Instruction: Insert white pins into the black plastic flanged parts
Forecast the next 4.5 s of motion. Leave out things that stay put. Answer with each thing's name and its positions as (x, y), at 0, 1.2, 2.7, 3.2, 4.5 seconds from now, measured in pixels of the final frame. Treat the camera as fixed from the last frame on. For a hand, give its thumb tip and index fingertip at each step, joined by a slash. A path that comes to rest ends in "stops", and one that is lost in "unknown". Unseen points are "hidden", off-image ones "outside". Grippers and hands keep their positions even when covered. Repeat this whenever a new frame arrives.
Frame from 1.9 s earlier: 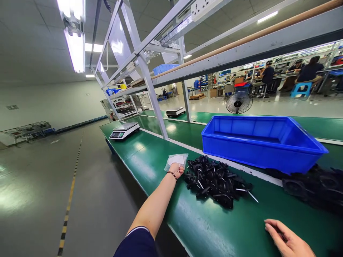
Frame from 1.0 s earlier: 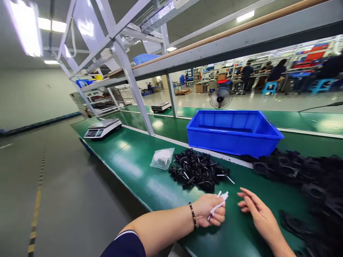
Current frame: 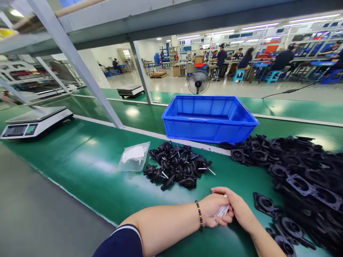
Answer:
bunch of white pins: (222, 211) (222, 205) (224, 204) (221, 200) (225, 204)
left hand: (232, 200)/(230, 208) (227, 193)/(230, 194) (224, 191)/(234, 204) (221, 189)/(228, 193) (232, 201)/(232, 208)
right hand: (226, 190)/(214, 189) (215, 213)/(219, 186) (225, 204)/(222, 189) (221, 208)/(222, 188) (220, 208)/(220, 190)

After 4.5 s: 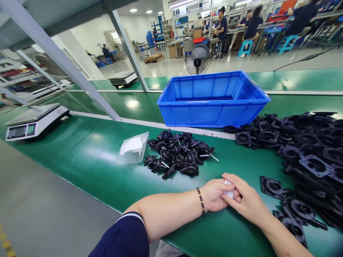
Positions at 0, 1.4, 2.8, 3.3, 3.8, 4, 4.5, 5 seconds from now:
bunch of white pins: (229, 190) (230, 186) (237, 194) (240, 190) (237, 189) (239, 190) (244, 204) (243, 206)
left hand: (237, 188)/(236, 194) (237, 189)/(238, 191) (242, 201)/(242, 204) (249, 199)/(239, 202) (250, 202)/(241, 211) (247, 197)/(241, 213) (241, 213)/(238, 216) (245, 209)/(247, 213)
right hand: (224, 194)/(224, 177) (227, 192)/(228, 176) (234, 193)/(225, 193) (236, 187)/(222, 188) (232, 188)/(220, 185) (236, 190)/(225, 187) (234, 205)/(227, 189) (245, 210)/(247, 205)

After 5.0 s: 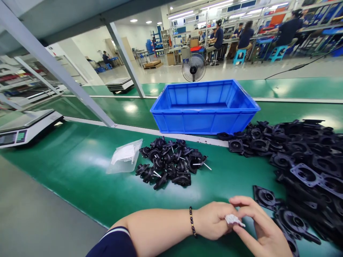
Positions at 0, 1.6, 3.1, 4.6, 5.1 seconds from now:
bunch of white pins: (234, 220) (223, 195) (223, 190) hidden hidden
left hand: (235, 223)/(238, 229) (230, 202)/(234, 212) (240, 203)/(239, 200) unknown
right hand: (237, 224)/(238, 219) (232, 212)/(230, 197) (230, 205)/(221, 183) (222, 197)/(219, 183) (221, 197)/(217, 184)

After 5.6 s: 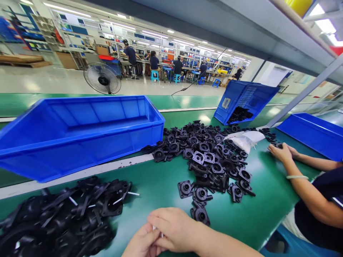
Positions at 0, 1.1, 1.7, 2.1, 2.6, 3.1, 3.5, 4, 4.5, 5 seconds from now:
bunch of white pins: (156, 229) (161, 242) (163, 242) (162, 243) stops
right hand: (152, 246)/(148, 223) (159, 245)/(160, 239) (161, 247)/(161, 243) (160, 249)/(160, 243) (160, 248)/(158, 245) (162, 247)/(156, 247) (162, 249)/(157, 248) (161, 251)/(158, 248) (161, 252)/(156, 251) (162, 247)/(157, 249)

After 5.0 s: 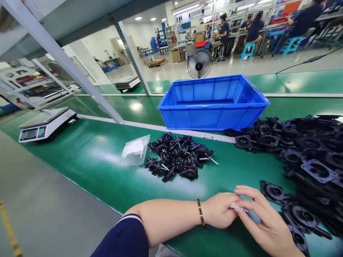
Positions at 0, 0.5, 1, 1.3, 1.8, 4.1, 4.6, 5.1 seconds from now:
bunch of white pins: (237, 207) (235, 204) (233, 192) (230, 185) (228, 179) (235, 193) (241, 204) (241, 208)
left hand: (239, 211)/(242, 213) (237, 209)/(237, 210) (242, 199)/(240, 202) (236, 189)/(238, 190) (239, 189)/(233, 177) unknown
right hand: (240, 210)/(236, 207) (242, 209)/(237, 205) (247, 196)/(246, 194) (242, 202)/(235, 195) (232, 197)/(233, 197) (231, 203)/(229, 186) (237, 205)/(234, 203) (237, 208)/(235, 208)

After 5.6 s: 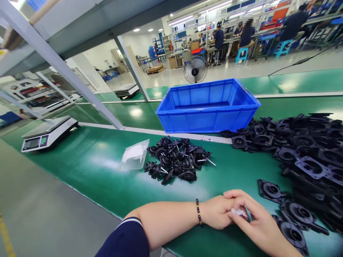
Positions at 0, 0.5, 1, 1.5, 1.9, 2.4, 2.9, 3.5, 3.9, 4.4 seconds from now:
bunch of white pins: (238, 212) (238, 212) (232, 200) (226, 189) (224, 186) (235, 206) (237, 210) (238, 211) (236, 207) (225, 187)
left hand: (237, 218)/(243, 221) (239, 219)/(243, 223) (237, 216)/(242, 221) (231, 188)/(236, 193) (233, 193)/(234, 192) (239, 212)/(242, 215) (239, 214)/(245, 220) (238, 214)/(245, 220) (239, 212)/(242, 218) (230, 187)/(233, 191)
right hand: (232, 211)/(237, 213) (234, 213)/(233, 211) (235, 211)/(234, 213) (241, 204)/(233, 197) (235, 206)/(229, 195) (232, 207)/(233, 200) (236, 213)/(234, 208) (236, 211)/(235, 209) (242, 212)/(241, 212) (237, 201)/(233, 200)

